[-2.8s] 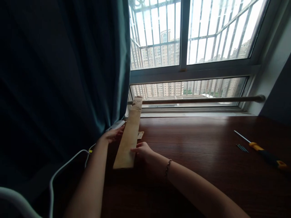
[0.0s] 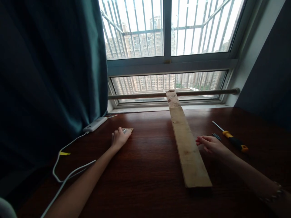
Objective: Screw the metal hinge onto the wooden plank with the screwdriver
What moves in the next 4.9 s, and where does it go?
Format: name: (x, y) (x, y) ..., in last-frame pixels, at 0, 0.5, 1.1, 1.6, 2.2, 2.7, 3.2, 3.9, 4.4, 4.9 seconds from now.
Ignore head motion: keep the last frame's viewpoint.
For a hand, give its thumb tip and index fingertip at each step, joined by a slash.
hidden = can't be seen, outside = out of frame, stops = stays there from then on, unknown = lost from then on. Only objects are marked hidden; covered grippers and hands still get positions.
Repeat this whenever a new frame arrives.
small wooden piece: (128, 131) (157, 136) (158, 135) (158, 135) (158, 135) (158, 135) (159, 135) (159, 134) (160, 133) (163, 125)
metal hinge: (125, 130) (155, 134) (156, 134) (156, 133) (159, 127) (170, 119) (179, 120) (185, 118) (185, 116) (184, 114)
left hand: (131, 133)/(122, 130) (160, 139)/(153, 132) (155, 137)/(154, 130) (155, 138)/(156, 131) (159, 132)/(158, 125) (171, 127)/(171, 118) (161, 139)/(162, 125) (161, 139)/(162, 129) (162, 139)/(162, 129) (165, 131)/(164, 118)
right hand: (197, 137)/(196, 143) (198, 136)/(197, 143) (200, 135)/(198, 141) (199, 135)/(198, 142) (199, 132)/(198, 138) (166, 119)/(168, 119) (176, 119)/(177, 119) (183, 116)/(184, 116) unknown

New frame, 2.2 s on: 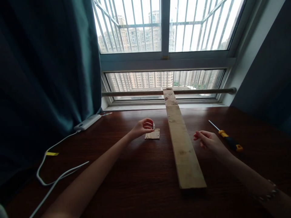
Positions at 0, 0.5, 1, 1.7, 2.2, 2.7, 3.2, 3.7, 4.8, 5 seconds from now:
small wooden piece: (153, 134) (153, 134) (154, 134) (154, 133) (155, 132) (158, 124) (163, 122) (161, 117) (159, 121) (158, 121)
metal hinge: (153, 127) (164, 118) (174, 119) (181, 117) (180, 115) (180, 113) (173, 122) (171, 121) (168, 121) (168, 121)
left hand: (154, 131)/(153, 124) (166, 126)/(167, 116) (156, 138)/(158, 123) (157, 138)/(158, 128) (157, 138)/(158, 127) (160, 130)/(160, 117) (166, 130)/(166, 114) (167, 123)/(168, 120) (170, 127)/(170, 125) (169, 128)/(169, 126)
right hand: (195, 131)/(194, 137) (162, 117)/(163, 118) (171, 118)/(173, 118) (179, 114)/(181, 115) unknown

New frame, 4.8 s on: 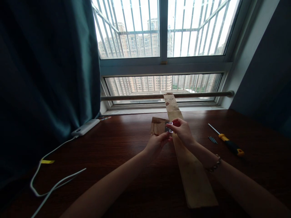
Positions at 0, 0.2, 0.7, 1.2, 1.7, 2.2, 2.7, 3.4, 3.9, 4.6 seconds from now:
right hand: (167, 124)/(171, 124) (168, 124)/(170, 124) (166, 124)/(169, 125) (174, 120)/(175, 119) (176, 122)/(172, 121) (175, 124)/(172, 124) (175, 125)/(173, 126) (174, 125)/(174, 127) (203, 124)/(202, 125) (215, 136)/(212, 135)

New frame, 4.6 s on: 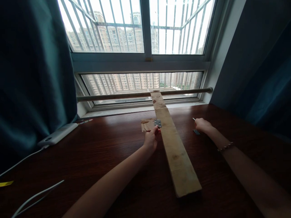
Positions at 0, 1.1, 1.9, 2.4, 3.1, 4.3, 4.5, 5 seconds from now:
small metal screw: (196, 129) (161, 119) (161, 124) (161, 128) (156, 121) hidden hidden hidden
right hand: (198, 129)/(196, 129) (162, 117)/(161, 118) (158, 128)/(160, 126) (164, 130)/(163, 130) (157, 119)/(155, 121) stops

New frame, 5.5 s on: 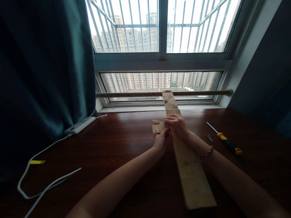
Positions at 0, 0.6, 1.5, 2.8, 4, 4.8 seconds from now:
small metal screw: hidden hidden (211, 137) (208, 133) (171, 122) (172, 123)
right hand: (166, 123)/(164, 124) (167, 121)/(165, 122) (198, 120)/(197, 121) (209, 135)/(208, 134) (172, 120)/(171, 119) (171, 120)/(172, 122)

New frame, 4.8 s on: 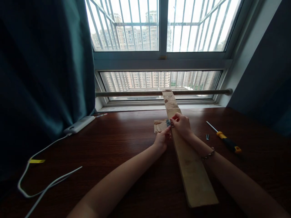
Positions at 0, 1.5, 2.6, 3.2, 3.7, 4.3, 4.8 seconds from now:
yellow and black screwdriver: (224, 137) (215, 129) (159, 122) (147, 126) (150, 130) (149, 127) (149, 126)
right hand: (171, 119)/(172, 121) (206, 125)/(208, 123) (185, 123)/(179, 119) (169, 132)/(170, 109) (169, 135)/(167, 118) (169, 134)/(167, 117) (168, 132)/(167, 118)

